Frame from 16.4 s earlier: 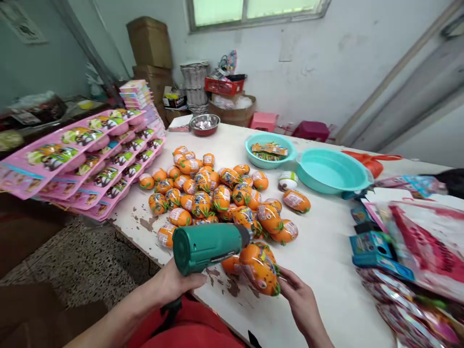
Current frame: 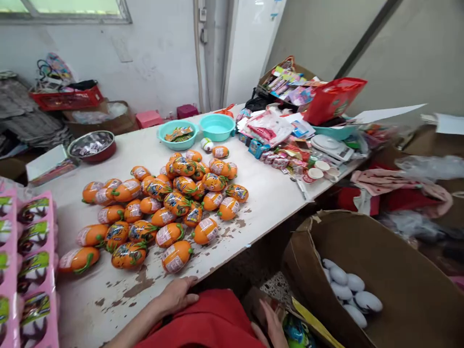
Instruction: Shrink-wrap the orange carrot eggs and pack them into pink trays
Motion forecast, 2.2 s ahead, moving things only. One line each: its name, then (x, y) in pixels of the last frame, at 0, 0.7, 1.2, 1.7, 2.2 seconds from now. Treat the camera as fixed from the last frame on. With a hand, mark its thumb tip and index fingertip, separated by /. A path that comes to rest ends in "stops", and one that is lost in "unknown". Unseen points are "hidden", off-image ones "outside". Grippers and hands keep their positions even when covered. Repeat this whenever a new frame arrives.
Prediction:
orange carrot egg: (177, 256) (178, 256) (192, 231) (193, 218) (190, 218)
orange carrot egg: (207, 231) (207, 231) (214, 216) (215, 201) (215, 201)
orange carrot egg: (229, 208) (230, 207) (232, 189) (231, 180) hidden
orange carrot egg: (78, 260) (78, 260) (78, 260) (78, 260) (90, 240)
left hand: (194, 301)/(197, 284) (179, 266)/(157, 262) (201, 241)/(177, 231) (196, 234)/(180, 221) (86, 245)/(68, 252)
right hand: (256, 319)/(258, 300) (215, 246)/(227, 221) (216, 223)/(223, 199) (216, 212)/(223, 192) (141, 278)/(122, 269)

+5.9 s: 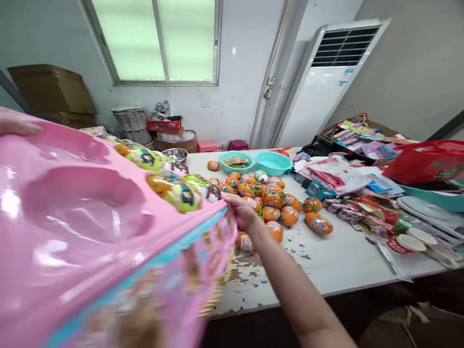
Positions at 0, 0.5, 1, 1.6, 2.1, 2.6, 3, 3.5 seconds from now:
pink plastic egg tray: (109, 227) (243, 291) (259, 310) (251, 308) (252, 300) (253, 287) (259, 284) (259, 289)
orange carrot egg: hidden hidden (196, 215) (196, 215) (201, 221) (176, 303) (182, 301) (174, 307)
right hand: (221, 199)/(217, 197) (288, 256)/(292, 254) (289, 251)/(292, 254) (241, 276)/(239, 255) (207, 298)/(211, 264) (207, 290)/(212, 260) (206, 289)/(212, 260) (186, 302)/(188, 292)

